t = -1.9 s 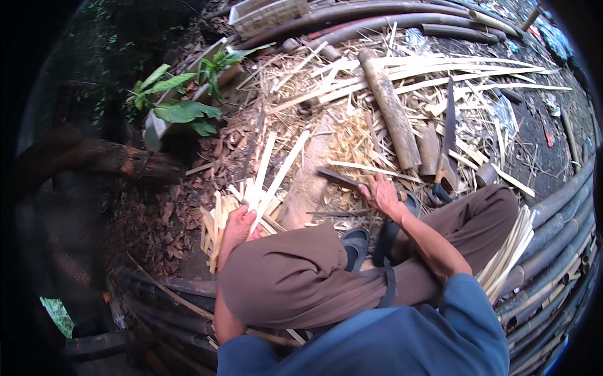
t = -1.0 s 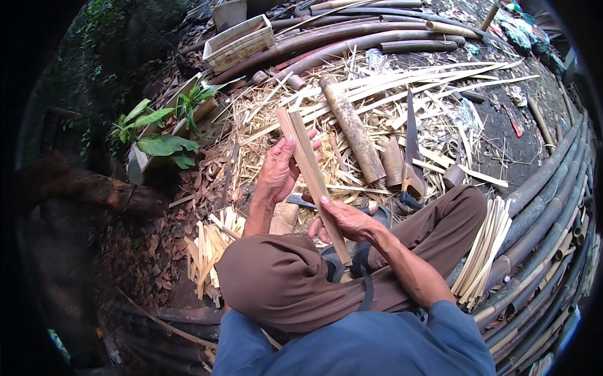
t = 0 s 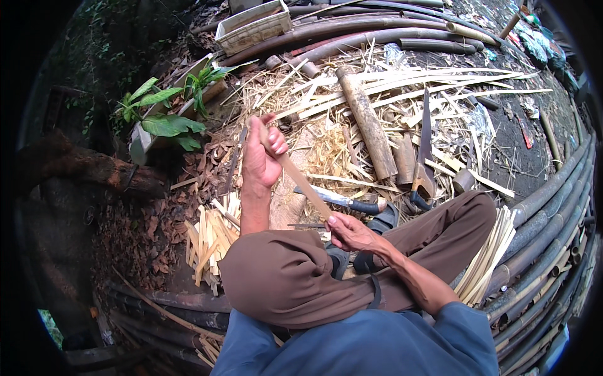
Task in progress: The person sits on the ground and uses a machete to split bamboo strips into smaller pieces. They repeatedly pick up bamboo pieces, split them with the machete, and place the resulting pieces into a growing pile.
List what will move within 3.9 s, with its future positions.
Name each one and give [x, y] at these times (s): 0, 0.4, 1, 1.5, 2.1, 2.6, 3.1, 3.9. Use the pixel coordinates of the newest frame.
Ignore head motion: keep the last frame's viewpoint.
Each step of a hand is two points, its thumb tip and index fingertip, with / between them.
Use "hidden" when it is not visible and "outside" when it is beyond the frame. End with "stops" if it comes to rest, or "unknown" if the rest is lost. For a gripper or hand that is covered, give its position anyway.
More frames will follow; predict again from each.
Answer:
machete with black handle: [337, 199] [337, 199] [337, 199] [337, 199] [346, 195] [328, 200] [326, 211] [267, 220]
pair of thin bamboo strips: [294, 174] [288, 180] [497, 267] hidden hidden hidden hidden hidden
bamboo strip: hidden hidden hidden hidden [251, 240] [261, 237] [244, 224] [258, 207]
left hand: [250, 116]/[272, 115] [227, 118]/[249, 123] [358, 216]/[366, 205] [347, 257]/[357, 248] [300, 237]/[301, 236] [279, 235]/[264, 235] [250, 222]/[242, 221] [226, 212]/[246, 218]
right hand: [329, 217]/[326, 231] [301, 214]/[300, 224] [489, 289]/[495, 285] [459, 155]/[457, 145] [374, 206]/[376, 188] [355, 213]/[361, 208] [344, 230]/[352, 227] [286, 234]/[293, 232]

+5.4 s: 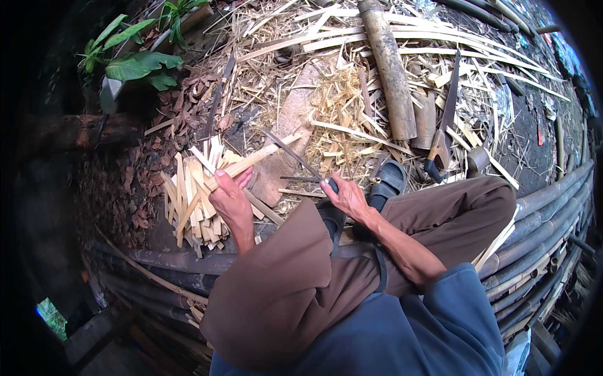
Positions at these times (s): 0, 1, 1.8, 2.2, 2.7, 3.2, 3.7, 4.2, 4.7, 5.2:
machete with black handle: [303, 164] [313, 103] [315, 121] [311, 123] [294, 108] [260, 150] [281, 146] [284, 145] [273, 165] [304, 155]
bamboo strip: [254, 158] [265, 124] [314, 136] [314, 136] [309, 132] [268, 160] [263, 148] [261, 152] [263, 147] [255, 152]
left hand: [219, 168]/[236, 166] [235, 127]/[271, 105] [305, 129]/[320, 138] [303, 129]/[322, 136] [304, 132]/[323, 133] [244, 165]/[261, 175] [224, 156]/[236, 172] [223, 161]/[235, 175] [211, 165]/[226, 179] [208, 169]/[220, 181]
right hand: [323, 184]/[331, 183] [335, 167]/[330, 115] [339, 151]/[325, 172] [336, 153]/[316, 154] [326, 167]/[315, 136] [288, 184]/[294, 184] [295, 165]/[302, 177] [305, 164]/[313, 168] [298, 171]/[307, 179] [320, 170]/[327, 175]

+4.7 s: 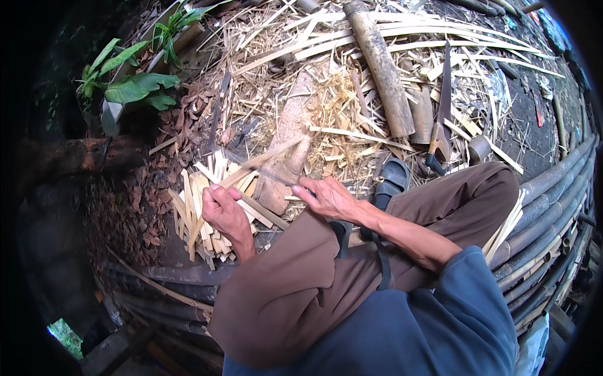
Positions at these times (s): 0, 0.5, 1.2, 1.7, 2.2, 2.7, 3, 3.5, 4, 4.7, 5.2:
machete with black handle: [273, 177] [303, 164] [328, 123] [307, 118] [305, 124] [297, 117] [286, 110] [279, 106] [274, 112] [278, 121] [294, 91]
bamboo strip: [260, 161] [254, 167] [265, 124] [294, 131] [309, 132] [307, 130] [302, 128] [300, 131] [288, 137] [285, 136] [293, 121]
left hand: [212, 183]/[227, 195] [209, 188]/[223, 198] [250, 113]/[250, 103] [277, 128]/[301, 134] [298, 128]/[317, 133] [294, 127]/[317, 130] [287, 128]/[314, 126] [285, 131]/[308, 131] [302, 143]/[285, 124] [174, 38]/[170, 26] [312, 77]/[297, 74]
right hand: [298, 180]/[308, 187] [320, 177]/[328, 180] [342, 163]/[339, 141] [332, 151]/[318, 159] [330, 150]/[321, 173] [322, 156]/[310, 130] [316, 159]/[305, 134] [316, 169]/[304, 135] [312, 162]/[302, 131] [302, 161]/[305, 131] [320, 127]/[321, 118]

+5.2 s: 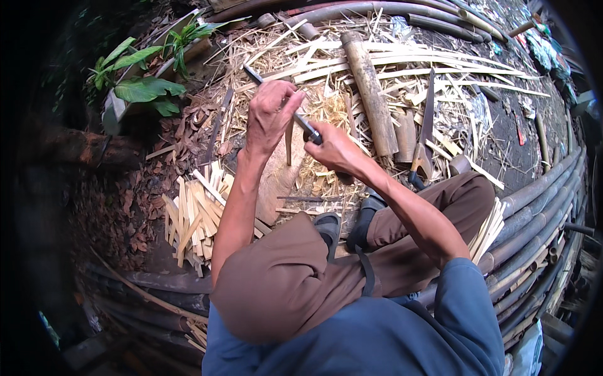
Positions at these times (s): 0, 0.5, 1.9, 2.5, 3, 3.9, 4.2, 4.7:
machete with black handle: [290, 111] [293, 112] [299, 120] [290, 132] [294, 137] [313, 146] [306, 164] [291, 184]
bamboo strip: [288, 136] [296, 132] [301, 123] [292, 126] [296, 128] [258, 150] [248, 163] [251, 168]
left hand: [308, 98]/[295, 96] [297, 72]/[290, 90] [300, 64]/[299, 82] [302, 72]/[296, 85] [316, 88]/[307, 94] [211, 135]/[220, 129] [211, 161]/[224, 163] [216, 172]/[229, 173]
right hand: [312, 143]/[312, 136] [312, 140]/[310, 131] [308, 145]/[309, 142] [305, 158]/[306, 155] [312, 162]/[314, 159] [319, 171]/[328, 162] [313, 189]/[318, 178] [296, 197]/[307, 198]

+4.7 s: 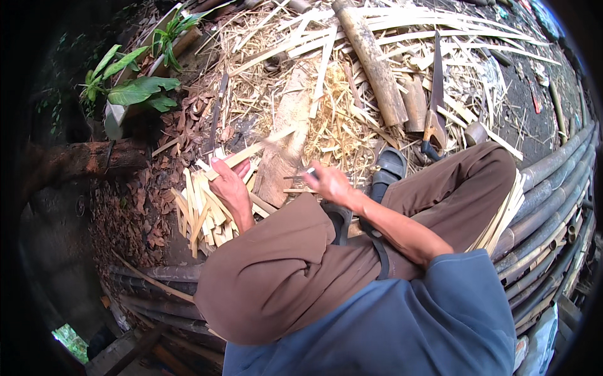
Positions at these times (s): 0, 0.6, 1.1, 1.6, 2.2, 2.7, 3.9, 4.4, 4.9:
machete with black handle: [296, 163] [310, 148] [305, 154] [289, 153] [306, 149] [313, 140] [323, 147] [307, 144] [279, 163]
bamboo strip: [251, 151] [232, 147] [272, 167] [263, 150] [261, 143] [230, 145] hidden [280, 152] [280, 152]
thin split bamboo slat: [322, 72] [322, 72] [322, 72] [322, 72] [322, 72] [322, 72] [266, 144] [250, 174] [243, 165]
left hand: [214, 160]/[229, 159] [266, 138]/[261, 129] [224, 188]/[257, 181] [227, 173]/[236, 168] [222, 163]/[232, 158] [205, 204]/[212, 190] [285, 171]/[286, 164] [243, 205]/[242, 199] [229, 190]/[209, 186]
right hand: [302, 176]/[314, 176] [322, 163]/[330, 170] [319, 171]/[330, 169] [304, 181]/[315, 175] [322, 162]/[331, 163] [323, 151]/[330, 152] [341, 184]/[342, 153] [330, 172]/[338, 161] [298, 185]/[309, 178]

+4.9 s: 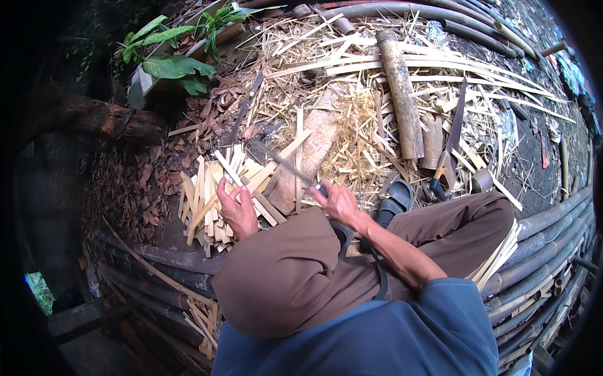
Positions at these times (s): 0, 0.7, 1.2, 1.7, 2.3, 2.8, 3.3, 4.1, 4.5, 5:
machete with black handle: [297, 173] [312, 162] [330, 149] [322, 151] [343, 169] [343, 169] [343, 169] [344, 158] [346, 157] [343, 152]
bamboo strip: [300, 160] [300, 160] [300, 160] [298, 156] [308, 116] [529, 243] hidden hidden hidden hidden
thin split bamboo slat: [271, 166] [273, 157] [271, 156] [331, 135] [318, 119] [536, 247] hidden hidden hidden hidden
brownish bamboo strip: [266, 203] [266, 203] [266, 203] [266, 203] [266, 203] [266, 203] [266, 203] [266, 203] [251, 205] [251, 148]
left hand: [242, 189]/[223, 180] [239, 177]/[220, 168] [231, 187]/[212, 178] [300, 194]/[289, 187] [329, 183]/[331, 175] [337, 176]/[341, 171] [294, 199]/[297, 193] [288, 218]/[279, 220] [273, 212]/[273, 208] [232, 145]/[236, 140]
right hand: [310, 197]/[320, 193] [323, 176]/[332, 180] [340, 166]/[347, 165] [323, 163]/[323, 169] [318, 155]/[319, 146] [511, 269]/[521, 266] [529, 236]/[535, 229] [360, 189]/[365, 172] [357, 180]/[361, 179] [352, 184]/[357, 170]

